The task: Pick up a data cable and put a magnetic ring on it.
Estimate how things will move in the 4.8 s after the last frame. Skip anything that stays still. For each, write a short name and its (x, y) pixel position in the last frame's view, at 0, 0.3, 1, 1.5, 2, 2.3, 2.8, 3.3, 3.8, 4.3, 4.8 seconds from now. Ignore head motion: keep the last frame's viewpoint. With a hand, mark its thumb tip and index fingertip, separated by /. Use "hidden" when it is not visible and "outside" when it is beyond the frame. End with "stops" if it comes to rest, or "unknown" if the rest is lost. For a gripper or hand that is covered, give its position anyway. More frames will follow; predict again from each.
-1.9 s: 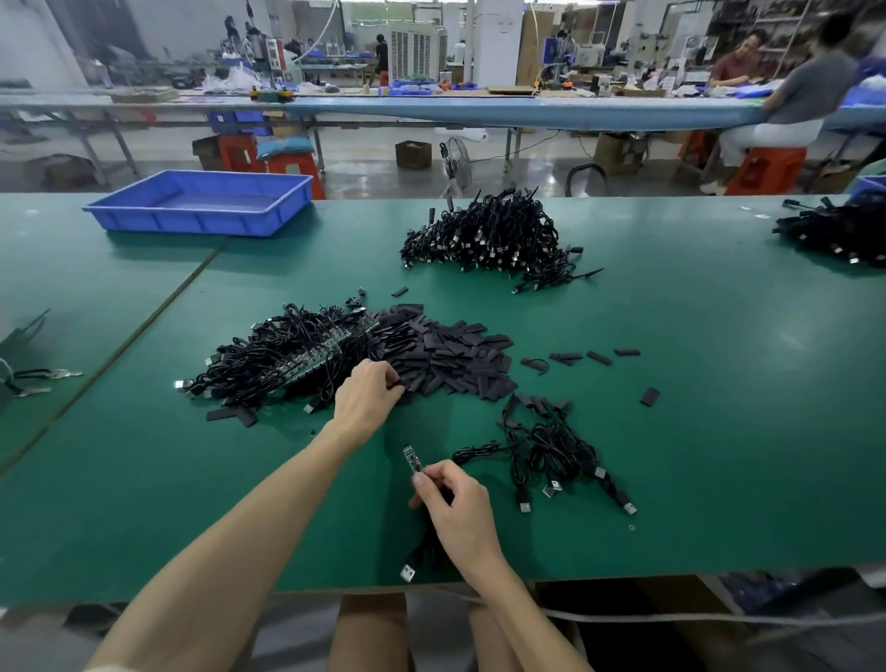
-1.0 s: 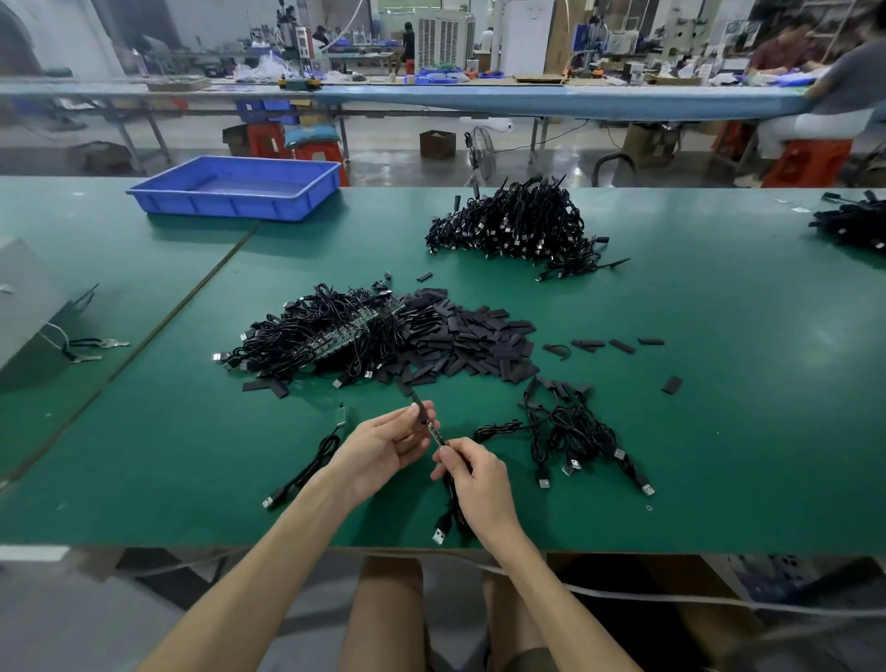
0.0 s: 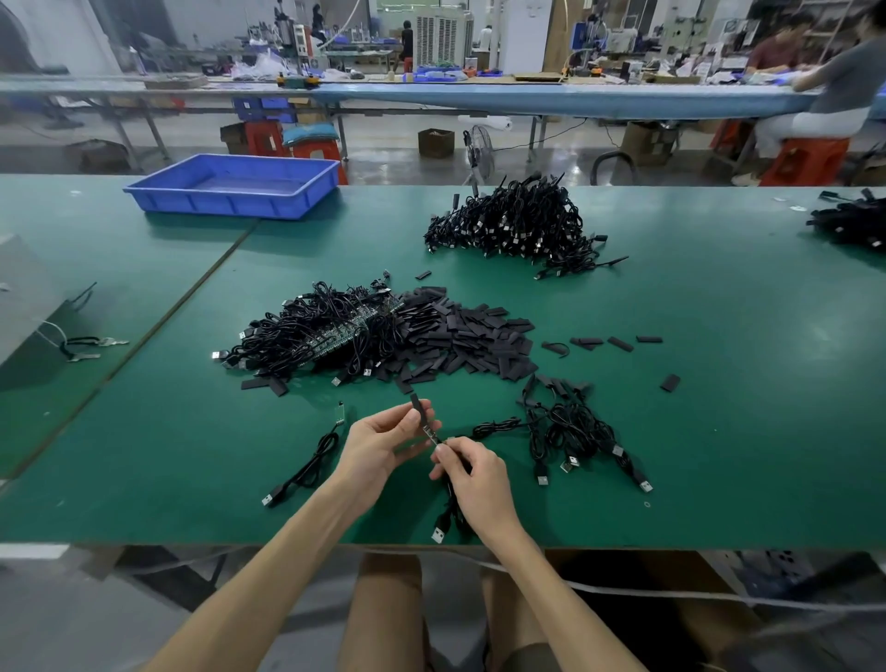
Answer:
flat black magnetic ring sleeve: (418, 407) (415, 411) (423, 420) (431, 427) (431, 428) (428, 427) (426, 428) (426, 427) (425, 430) stops
left hand: (417, 414)/(428, 406) (415, 417)/(428, 409) (424, 424)/(434, 417) (430, 431)/(442, 428) (429, 432)/(443, 427) (427, 434)/(440, 427) (425, 433)/(436, 425) (425, 434)/(441, 427) (423, 436)/(436, 427) (423, 432)/(436, 418) (423, 437)/(436, 430)
right hand: (440, 445)/(432, 458) (439, 446)/(429, 456) (440, 446)/(430, 459) (436, 450)/(428, 463) (436, 449)/(424, 463) (439, 446)/(429, 468) (437, 449)/(433, 471) (438, 448)/(434, 472) (438, 448)/(434, 474) stops

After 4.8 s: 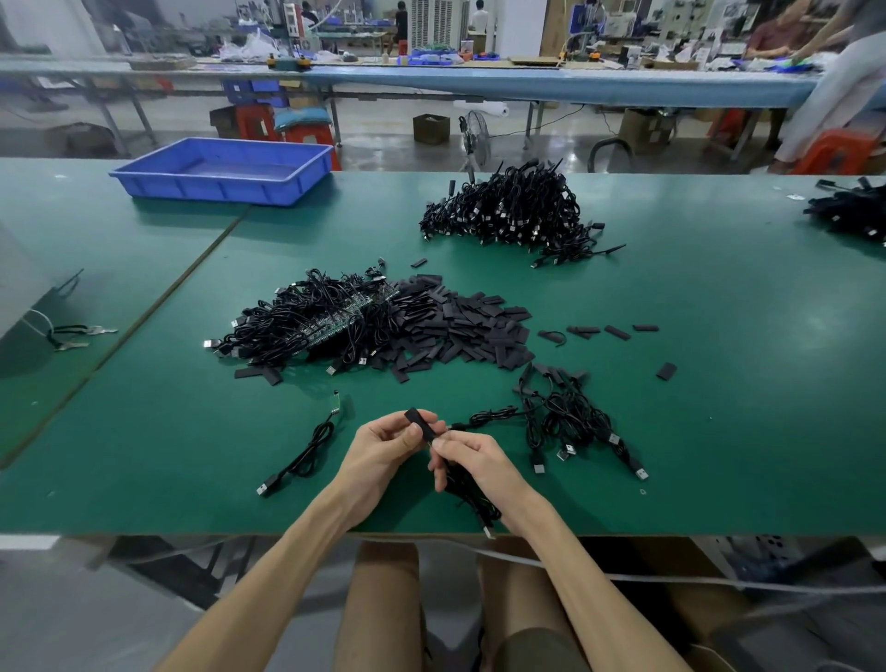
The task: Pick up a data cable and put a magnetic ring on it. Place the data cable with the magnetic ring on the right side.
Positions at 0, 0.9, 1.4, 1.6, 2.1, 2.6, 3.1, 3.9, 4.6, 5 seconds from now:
black coiled USB data cable: (464, 485) (458, 490) (451, 487) (455, 490) (456, 490) (457, 490) (468, 457) (573, 411) (582, 417) hidden
flat black magnetic ring sleeve: (419, 424) (426, 427) (416, 422) (425, 424) (428, 429) (423, 426) (439, 414) (503, 391) (560, 370) hidden
black coiled USB data cable: (306, 456) (306, 456) (306, 456) (306, 456) (306, 456) (306, 456) (306, 456) (342, 415) (430, 458) (452, 464)
left hand: (420, 428)/(433, 420) (431, 430)/(442, 430) (418, 427)/(428, 421) (426, 431)/(436, 425) (433, 436)/(441, 428) (427, 420)/(436, 421) (435, 412)/(444, 410) (357, 412)/(350, 410) (418, 407)/(428, 403) (405, 421)/(420, 408)
right hand: (434, 441)/(433, 470) (433, 446)/(425, 467) (421, 449)/(414, 451) (426, 449)/(416, 461) (428, 451)/(418, 464) (426, 449)/(417, 453) (452, 448)/(446, 428) (542, 411)/(566, 373) (434, 416)/(432, 402) (458, 399)/(418, 440)

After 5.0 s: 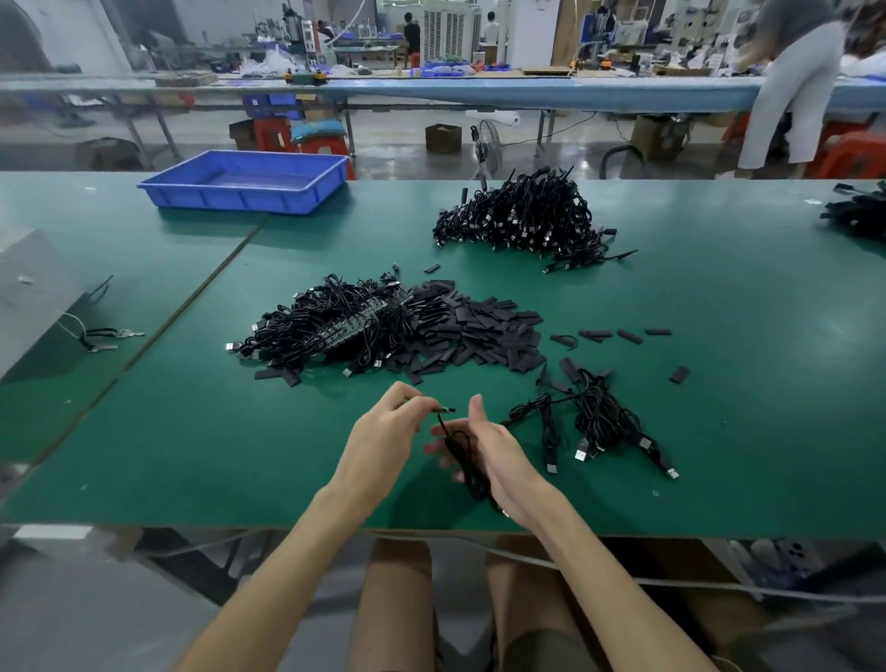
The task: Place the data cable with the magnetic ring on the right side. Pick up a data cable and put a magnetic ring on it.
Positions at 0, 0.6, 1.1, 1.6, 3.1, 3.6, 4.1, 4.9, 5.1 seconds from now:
black coiled USB data cable: (465, 457) (480, 470) (478, 449) (472, 450) (481, 448) (478, 448) (478, 450) stops
flat black magnetic ring sleeve: hidden hidden hidden (408, 375) (442, 424) (422, 422) (422, 422) (422, 426) (424, 431)
left hand: (419, 419)/(433, 406) (387, 432)/(427, 415) (410, 370)/(399, 385) (407, 393)/(405, 373) (432, 426)/(442, 416) (435, 432)/(424, 432) (428, 429)/(408, 438) (400, 428)/(406, 438) (401, 429)/(411, 441)
right hand: (470, 397)/(431, 437) (446, 425)/(445, 452) (455, 430)/(453, 456) (450, 437)/(449, 461) (469, 426)/(464, 445) (458, 436)/(465, 461) (454, 439)/(461, 464) (458, 444)/(461, 462) (457, 445)/(462, 463)

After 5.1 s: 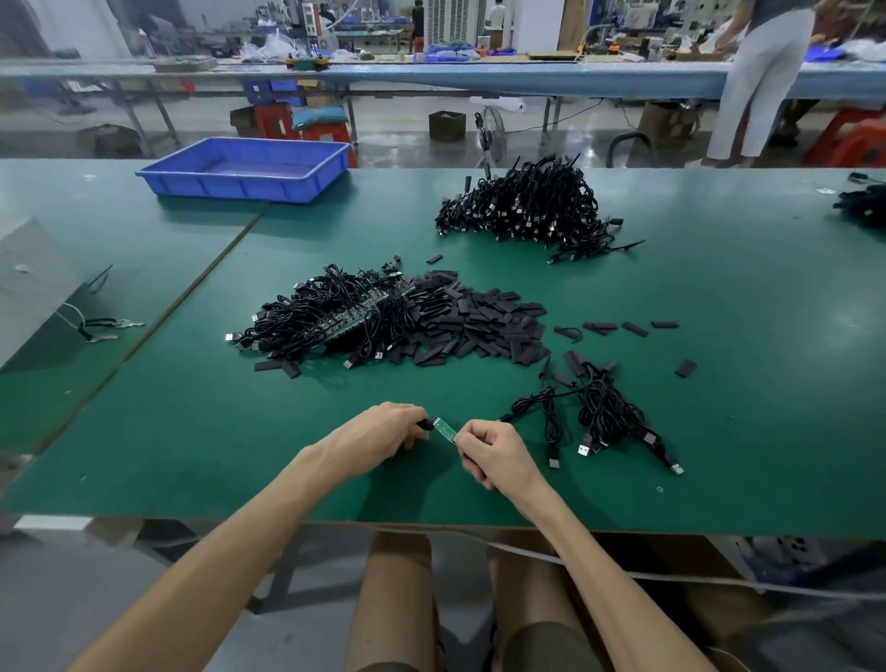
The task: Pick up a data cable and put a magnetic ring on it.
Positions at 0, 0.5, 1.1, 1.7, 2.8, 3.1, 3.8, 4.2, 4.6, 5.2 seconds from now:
black coiled USB data cable: (478, 452) (480, 455) (484, 464) (481, 466) (470, 471) stops
flat black magnetic ring sleeve: (425, 424) (424, 423) (429, 421) (426, 428) (421, 433) (434, 439) (434, 437) (438, 441) (429, 435) (436, 443)
left hand: (402, 422)/(412, 435) (415, 425)/(418, 441) (423, 424)/(424, 429) (424, 434)/(421, 432) (408, 437)/(417, 431) (431, 438)/(433, 436) (438, 440)/(439, 434) (442, 445)/(439, 447) (438, 447)/(446, 445) (438, 446)/(446, 453)
right hand: (459, 439)/(463, 458) (459, 441)/(463, 457) (459, 446)/(464, 458) (452, 431)/(461, 457) (439, 441)/(446, 465) (439, 438)/(447, 465) (444, 434)/(451, 465) (446, 434)/(452, 465) (440, 432)/(449, 465) (439, 435)/(449, 468)

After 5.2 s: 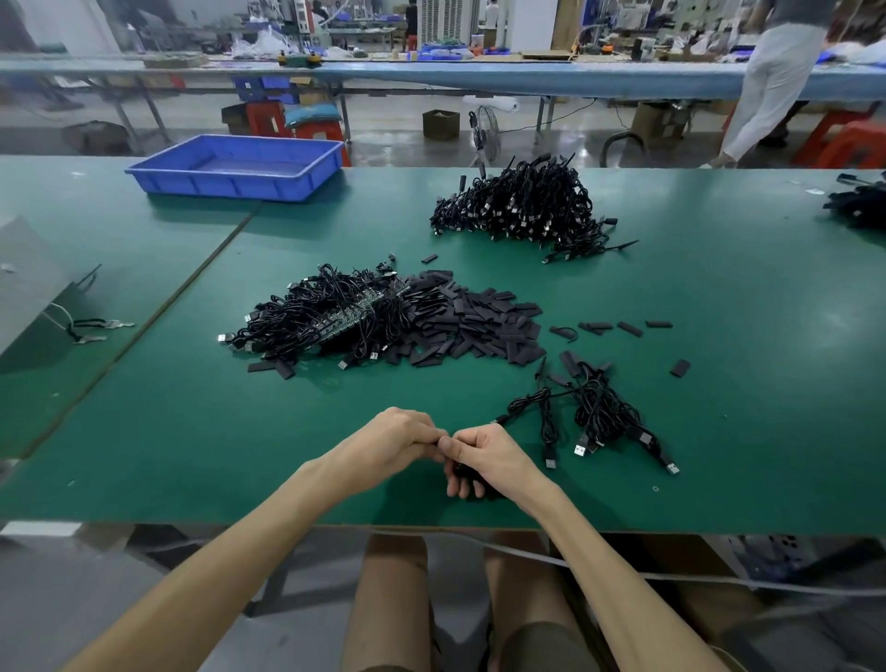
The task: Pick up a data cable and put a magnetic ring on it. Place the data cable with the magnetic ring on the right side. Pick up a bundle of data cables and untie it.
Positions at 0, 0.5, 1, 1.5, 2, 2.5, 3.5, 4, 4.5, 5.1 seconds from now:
black coiled USB data cable: (471, 474) (472, 473) (471, 475) (474, 473) (520, 412) (522, 395) hidden hidden hidden hidden
flat black magnetic ring sleeve: (433, 445) (432, 439) (428, 442) (428, 445) (486, 377) (505, 372) hidden hidden hidden hidden
bundle of black cables on a green circuit strip: (332, 316) (332, 316) (332, 316) (332, 316) (332, 316) (333, 304) (344, 334) (415, 458) (413, 468) (424, 474)
left hand: (436, 447)/(444, 454) (437, 442)/(445, 442) (420, 445)/(435, 435) (423, 441)/(434, 439) (351, 337)/(365, 325) (336, 328)/(341, 306) (357, 282)/(362, 285) (457, 407)/(430, 417) (468, 420)/(446, 422) (468, 419)/(448, 422)
right hand: (436, 437)/(447, 469) (439, 436)/(449, 467) (435, 438)/(446, 469) (436, 437)/(447, 469) (495, 383)/(493, 406) (492, 419)/(529, 364) (456, 445)/(464, 411) (478, 416)/(473, 410) (473, 429)/(474, 424) (476, 432)/(485, 438)

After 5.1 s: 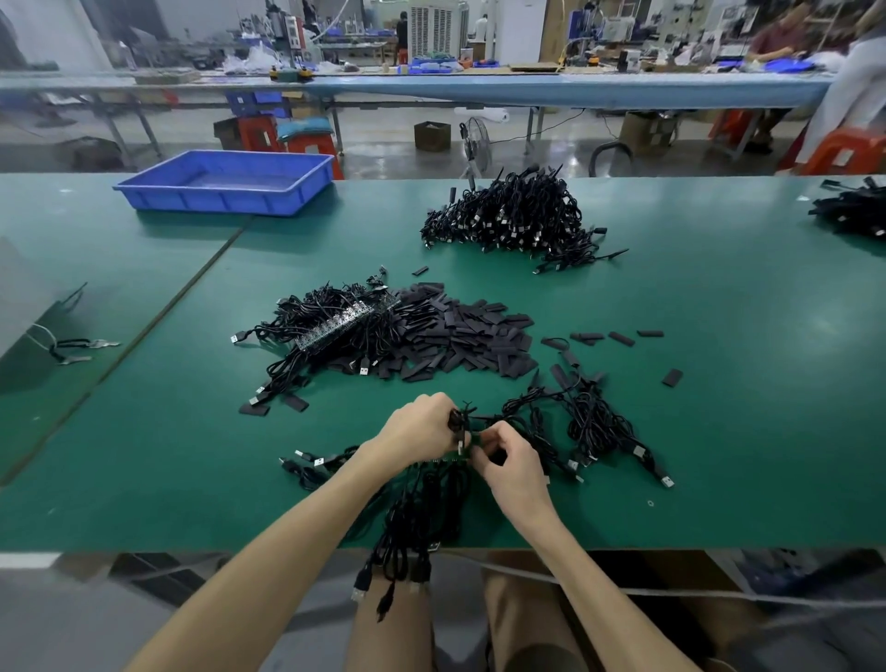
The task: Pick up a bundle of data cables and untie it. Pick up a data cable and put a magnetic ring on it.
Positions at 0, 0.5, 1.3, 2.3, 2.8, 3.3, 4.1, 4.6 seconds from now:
bundle of black cables on a green circuit strip: (413, 499) (360, 481) (334, 461) stops
black coiled USB data cable: hidden (449, 418) (462, 438) (462, 442) (470, 440) (456, 455) stops
left hand: (460, 436)/(439, 440) (390, 399)/(381, 413) (465, 423)/(475, 418) (479, 429)/(483, 418) (483, 419)/(495, 411) (416, 358)/(416, 353) (420, 379)/(415, 383) (424, 378)/(416, 377)
right hand: (468, 449)/(478, 455) (480, 435)/(481, 437) (480, 434)/(476, 430) (481, 436)/(472, 433) (480, 428)/(473, 411) (483, 428)/(472, 433) (477, 432)/(469, 447) (477, 430)/(470, 448)

